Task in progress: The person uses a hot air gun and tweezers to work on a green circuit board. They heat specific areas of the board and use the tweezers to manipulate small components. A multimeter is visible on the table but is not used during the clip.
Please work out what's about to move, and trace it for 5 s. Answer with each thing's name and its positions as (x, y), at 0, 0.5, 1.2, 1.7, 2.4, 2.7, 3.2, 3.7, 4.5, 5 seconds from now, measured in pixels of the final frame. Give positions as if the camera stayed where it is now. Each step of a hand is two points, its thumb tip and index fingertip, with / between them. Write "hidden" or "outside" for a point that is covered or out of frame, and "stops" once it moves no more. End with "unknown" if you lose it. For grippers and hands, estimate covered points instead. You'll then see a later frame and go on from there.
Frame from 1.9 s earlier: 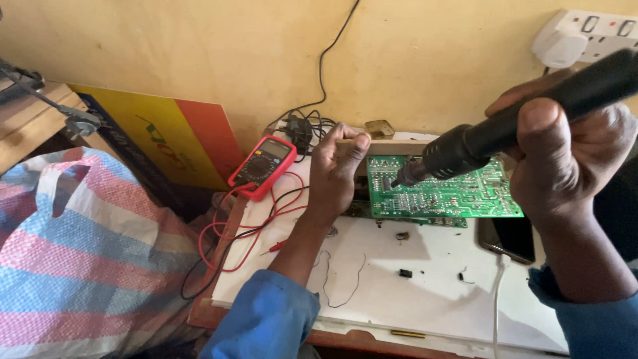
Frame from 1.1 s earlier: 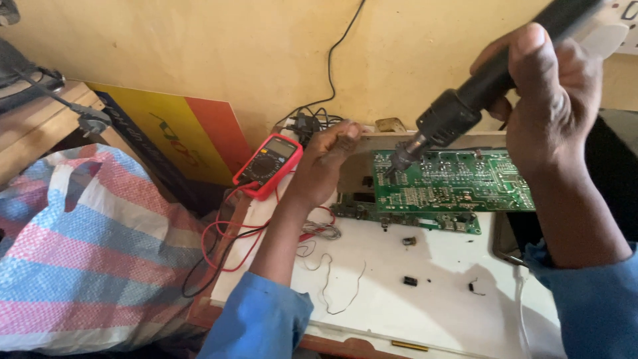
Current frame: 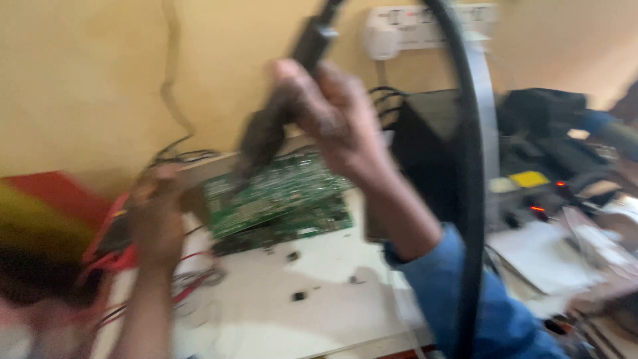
black hot air gun: (279, 112) (265, 98) (355, 192) (454, 283) (495, 299) (479, 292) (473, 287) (454, 283) outside outside
green circuit board with attached panel: (274, 194) (285, 184) (292, 249) (297, 267) stops
left hand: (169, 172)/(188, 171) (171, 165)/(189, 185) (202, 241)/(202, 235) (313, 356)/(313, 347) (520, 280)/(525, 286) (521, 270)/(524, 289) (423, 298)/(438, 252) outside outside outside
right hand: (283, 73)/(292, 96) (265, 59)/(280, 99) (365, 189)/(350, 169) (477, 329)/(447, 254) (492, 337)/(481, 285) (472, 326)/(464, 279) (478, 334)/(462, 279) (463, 328)/(443, 267) outside outside

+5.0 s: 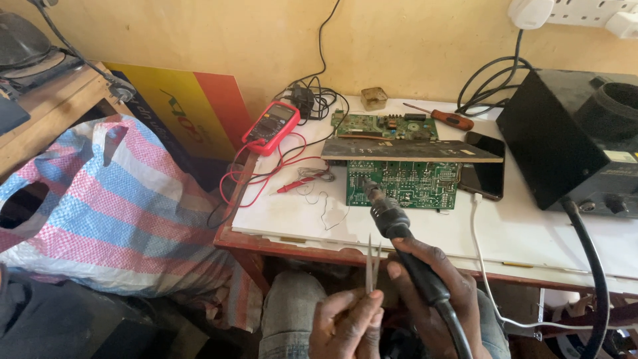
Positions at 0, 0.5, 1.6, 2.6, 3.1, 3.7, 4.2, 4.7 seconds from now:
black hot air gun: (407, 247) (402, 236) (397, 237) (369, 217) (356, 155) (352, 150) (353, 148) (353, 157)
green circuit board with attached panel: (403, 181) (403, 181) (403, 181) (406, 170) (396, 121) (396, 128) stops
metal tweezers: (372, 274) (377, 259) hidden (458, 169) (439, 123) (463, 119) (443, 124) (428, 128)
left hand: (379, 310)/(378, 295) (389, 285)/(391, 273) (406, 270)/(427, 256) (382, 259)/(376, 253) (360, 187)/(349, 173) (360, 175)/(345, 164) (363, 169)/(351, 152) (375, 170)/(356, 146)
right hand: (393, 269)/(399, 243) (390, 276)/(387, 245) (396, 262)/(387, 225) (444, 141)/(439, 144) (421, 89)/(425, 85) (450, 103)/(436, 97) (461, 87)/(425, 124) (401, 127)/(401, 140)

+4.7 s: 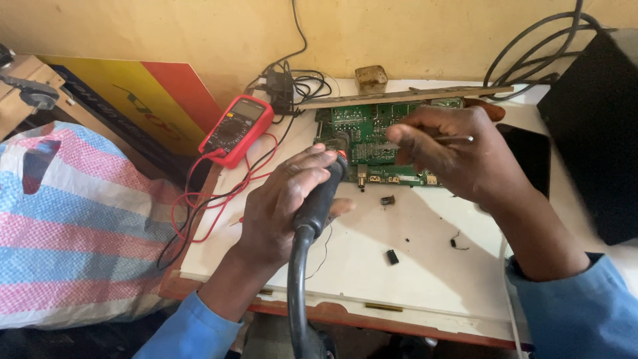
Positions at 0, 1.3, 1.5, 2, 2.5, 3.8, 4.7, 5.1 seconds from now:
black hot air gun: (321, 189) (323, 165) (306, 168) (296, 159) stops
metal tweezers: (436, 140) (415, 145) (416, 144) (407, 140) (415, 137) (426, 138) (409, 136) (417, 128)
left hand: (355, 206)/(325, 175) (351, 168)/(330, 146) (324, 173)/(306, 150) (314, 166)/(291, 145) (315, 167)/(292, 144) (317, 174)/(299, 151) stops
right hand: (393, 141)/(397, 155) (387, 155)/(381, 136) (387, 154)/(379, 137) (388, 153)/(386, 134) (392, 150)/(398, 138) (431, 146)/(437, 139) (406, 144)/(402, 129) (413, 137)/(413, 120)

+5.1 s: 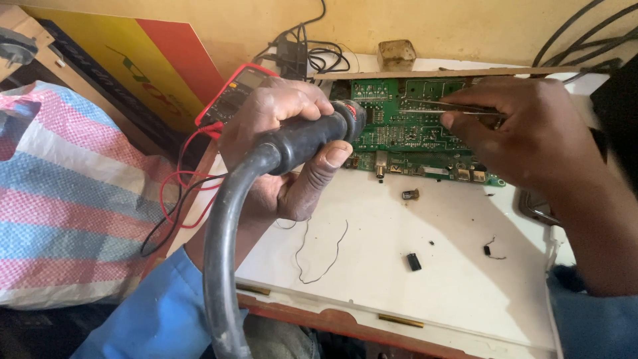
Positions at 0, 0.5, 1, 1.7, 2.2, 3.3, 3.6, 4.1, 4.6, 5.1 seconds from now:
metal tweezers: (454, 109) (453, 112) (446, 116) (438, 120) (430, 122) (429, 122) (426, 121) (432, 117) (432, 118) (427, 120)
right hand: (449, 119)/(449, 100) (451, 120)/(452, 102) (442, 126)/(441, 110) (431, 131)/(426, 111) (425, 134)/(422, 114) (423, 133)/(420, 114) (421, 134)/(420, 112) (428, 128)/(422, 105) (427, 130)/(424, 104) (423, 131)/(421, 109)

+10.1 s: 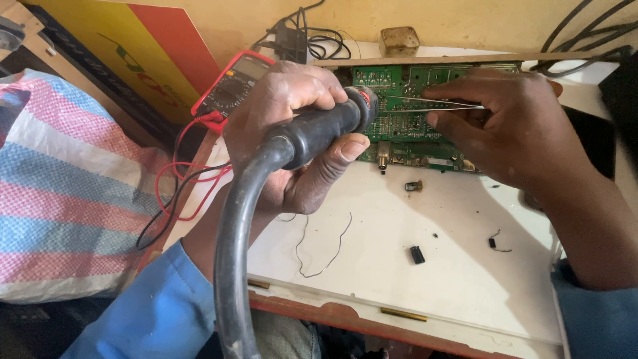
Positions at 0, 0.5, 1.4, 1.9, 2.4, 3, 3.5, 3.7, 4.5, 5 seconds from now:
metal tweezers: (435, 105) (434, 105) (436, 105) (432, 107) (423, 107) (422, 106) (421, 104) (422, 106) (418, 108) (446, 99)
right hand: (432, 116)/(428, 93) (431, 116)/(427, 92) (434, 117)/(428, 95) (428, 120)/(425, 91) (426, 118)/(421, 94) (430, 115)/(419, 93) (429, 113)/(418, 92) (431, 113)/(418, 93) (421, 120)/(421, 96) (450, 114)/(453, 91)

